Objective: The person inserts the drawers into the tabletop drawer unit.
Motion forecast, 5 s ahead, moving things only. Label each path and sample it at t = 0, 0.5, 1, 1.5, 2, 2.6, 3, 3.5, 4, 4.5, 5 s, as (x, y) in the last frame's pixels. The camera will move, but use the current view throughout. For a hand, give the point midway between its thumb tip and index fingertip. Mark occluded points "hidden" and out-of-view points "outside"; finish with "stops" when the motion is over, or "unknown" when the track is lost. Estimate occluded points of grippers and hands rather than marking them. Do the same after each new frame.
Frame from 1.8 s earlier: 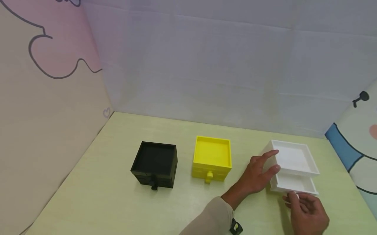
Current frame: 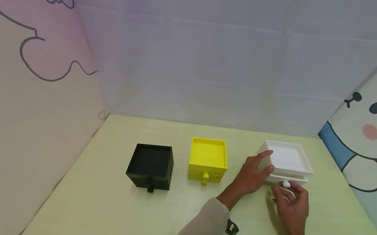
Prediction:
right hand: (281, 186) (279, 185) (279, 185) (286, 182) (287, 181) (287, 180) (287, 180) (287, 179) (287, 182) (288, 182) (292, 184)

